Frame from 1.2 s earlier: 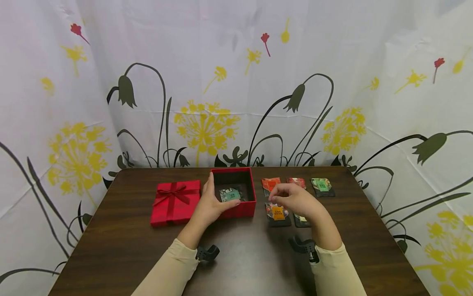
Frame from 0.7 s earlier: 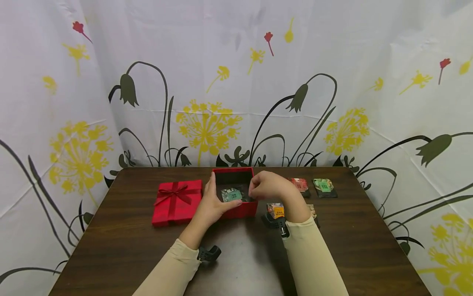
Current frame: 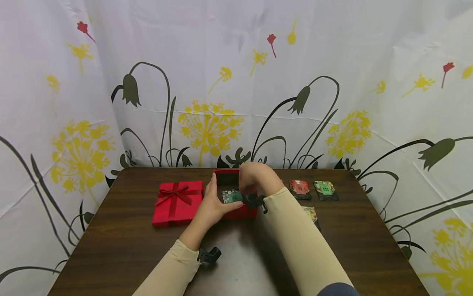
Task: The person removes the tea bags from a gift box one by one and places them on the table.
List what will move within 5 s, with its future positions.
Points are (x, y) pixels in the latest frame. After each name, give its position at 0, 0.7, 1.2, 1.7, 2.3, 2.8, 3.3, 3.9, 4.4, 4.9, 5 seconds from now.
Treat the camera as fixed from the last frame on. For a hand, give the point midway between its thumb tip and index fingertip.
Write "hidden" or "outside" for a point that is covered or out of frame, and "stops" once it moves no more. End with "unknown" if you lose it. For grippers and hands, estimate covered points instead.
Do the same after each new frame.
teal tea bag packet: (232, 197) (232, 197) (229, 197) (228, 198) (227, 199) (226, 196) (227, 193) (228, 184) (228, 177) (235, 181) (237, 183)
right hand: (236, 190) (222, 186) (222, 191) (226, 196) (227, 198) (223, 194) (220, 188) (222, 176) (224, 178) (234, 181) (234, 182)

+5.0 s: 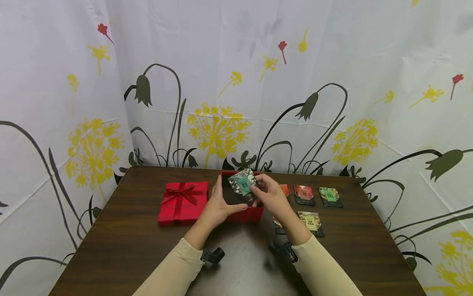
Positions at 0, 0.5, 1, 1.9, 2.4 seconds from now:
teal tea bag packet: (243, 184) (261, 195) (312, 217) (335, 226) (334, 226)
right hand: (240, 184) (259, 188) (305, 211) (322, 225) (322, 224)

